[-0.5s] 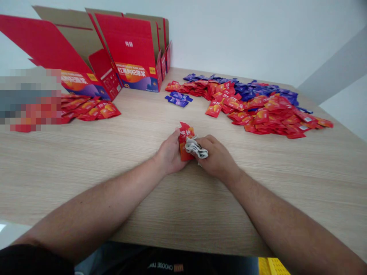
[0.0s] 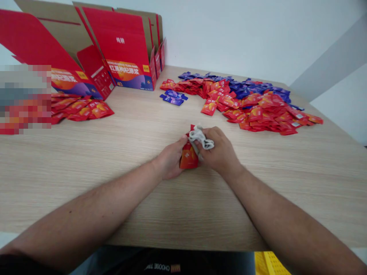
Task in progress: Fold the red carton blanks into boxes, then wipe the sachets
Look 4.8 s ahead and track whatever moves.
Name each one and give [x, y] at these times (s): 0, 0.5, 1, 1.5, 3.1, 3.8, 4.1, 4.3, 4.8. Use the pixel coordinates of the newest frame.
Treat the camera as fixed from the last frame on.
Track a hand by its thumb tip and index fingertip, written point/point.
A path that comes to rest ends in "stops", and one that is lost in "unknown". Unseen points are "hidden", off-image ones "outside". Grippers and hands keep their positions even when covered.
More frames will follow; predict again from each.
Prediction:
crumpled white cloth: [200, 139] [203, 137] [182, 166] [182, 165] [181, 162] [201, 139] [210, 133] [207, 134] [188, 155]
red sachet: [190, 153] [191, 157] [188, 142] [186, 140] [185, 138] [189, 150] [193, 153] [191, 152] [188, 137]
left hand: [188, 136]/[200, 141] [191, 140]/[203, 147] [185, 135]/[196, 140] [184, 132]/[197, 136] [180, 131]/[194, 136] [187, 135]/[199, 137] [191, 139]/[204, 143] [190, 138]/[203, 144] [184, 134]/[195, 140]
right hand: [194, 146]/[192, 142] [199, 140]/[197, 134] [188, 158]/[183, 156] [188, 157]/[184, 155] [184, 160]/[180, 157] [194, 145]/[192, 141] [201, 138]/[200, 134] [199, 140]/[198, 135] [193, 154]/[189, 152]

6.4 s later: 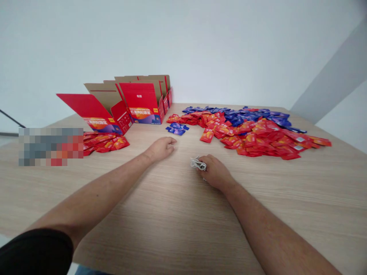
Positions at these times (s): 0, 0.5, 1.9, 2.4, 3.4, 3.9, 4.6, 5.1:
crumpled white cloth: [198, 164] [196, 165] [185, 176] [193, 167] [184, 178] [192, 170] [185, 179] [182, 187]
red sachet: [208, 135] [209, 136] [186, 166] [184, 174] [181, 164] [185, 180] [185, 167] [181, 167]
left hand: [173, 148]/[176, 143] [210, 136]/[202, 130] [182, 158]/[195, 164] [180, 156]/[195, 163] [179, 156]/[192, 160] [187, 161]/[198, 165] [184, 160]/[192, 165] [180, 158]/[193, 163]
right hand: [200, 168]/[196, 164] [199, 167]/[195, 164] [187, 174]/[185, 171] [189, 175]/[185, 172] [187, 180]/[183, 177] [193, 168]/[192, 163] [185, 181]/[182, 178] [182, 189]/[178, 187]

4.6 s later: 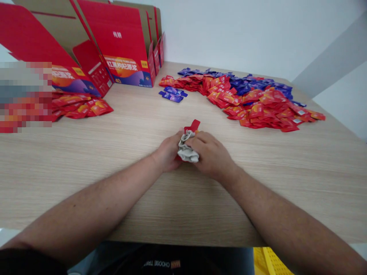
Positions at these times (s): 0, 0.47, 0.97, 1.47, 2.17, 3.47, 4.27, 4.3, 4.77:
crumpled white cloth: [187, 149] [184, 158] [223, 121] [196, 137] [181, 158] [231, 120] [216, 126] [215, 126] [205, 128]
red sachet: [188, 136] [184, 136] [187, 148] [192, 154] [184, 135] [184, 141] [80, 90] [80, 90] hidden
left hand: [185, 129]/[195, 135] [179, 126]/[196, 132] [190, 139]/[198, 137] [194, 137]/[199, 139] [180, 126]/[193, 127] [191, 135]/[192, 134] [87, 99]/[90, 86] [95, 102]/[99, 90] [184, 122]/[187, 117]
right hand: [188, 151]/[184, 149] [184, 159]/[180, 157] [215, 121]/[215, 118] [195, 142]/[191, 138] [186, 154]/[182, 152] [220, 121]/[221, 123] [211, 126]/[210, 127] [210, 126]/[210, 126] [204, 130]/[202, 129]

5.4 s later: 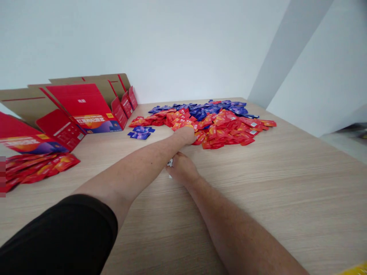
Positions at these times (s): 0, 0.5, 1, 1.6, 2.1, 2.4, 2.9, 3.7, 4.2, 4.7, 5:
crumpled white cloth: [170, 163] [169, 160] [166, 161] [160, 161] [142, 194] [143, 193] [137, 205] [139, 201] [143, 193] [155, 174] [150, 180]
red sachet: hidden [191, 138] [172, 140] [140, 182] [138, 174] [140, 176] [140, 179] [143, 175] [145, 188] [149, 196] [150, 202]
left hand: [197, 139]/[192, 136] [195, 142]/[189, 140] [175, 142]/[175, 138] [134, 168]/[147, 170] [139, 169]/[147, 172] [138, 170]/[144, 169] [138, 170]/[148, 167] [142, 173]/[151, 170] [143, 172]/[156, 172] [149, 175]/[161, 181] [150, 177]/[163, 182]

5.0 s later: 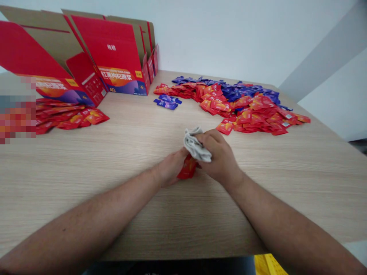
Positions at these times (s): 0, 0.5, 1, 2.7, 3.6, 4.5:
crumpled white cloth: [196, 146] [193, 144] [203, 140] [204, 139] [201, 139] hidden
red sachet: [189, 166] [186, 156] [187, 155] [141, 127] hidden hidden
left hand: [190, 143]/[202, 151] [184, 141]/[194, 143] [190, 145]/[192, 144] [146, 132]/[153, 124] [116, 117]/[121, 111] [225, 132]/[223, 123]
right hand: [196, 143]/[193, 137] [193, 147]/[189, 144] [196, 143]/[195, 139] [200, 140]/[201, 142] [199, 140]/[196, 139] [192, 143]/[188, 131]

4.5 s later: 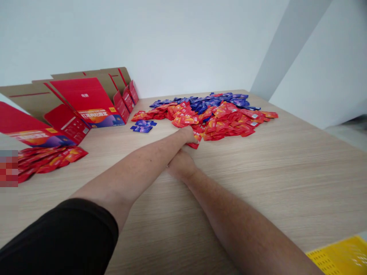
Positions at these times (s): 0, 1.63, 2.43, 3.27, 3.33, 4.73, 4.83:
crumpled white cloth: hidden [143, 189] [144, 192] [150, 175] [155, 164] [170, 151] [169, 150]
red sachet: [194, 141] [127, 170] [125, 171] [129, 189] [130, 185] [129, 181] [128, 182]
left hand: [197, 145]/[194, 136] [146, 160]/[150, 163] [139, 158]/[150, 158] [151, 165]/[157, 165] [151, 165]/[158, 165] [147, 171]/[157, 168] [150, 172]/[153, 165]
right hand: [163, 163]/[160, 151] [145, 187]/[141, 184] [147, 190]/[141, 186] [154, 170]/[148, 165] [155, 168]/[150, 163] [166, 151]/[166, 150] [165, 152]/[165, 150]

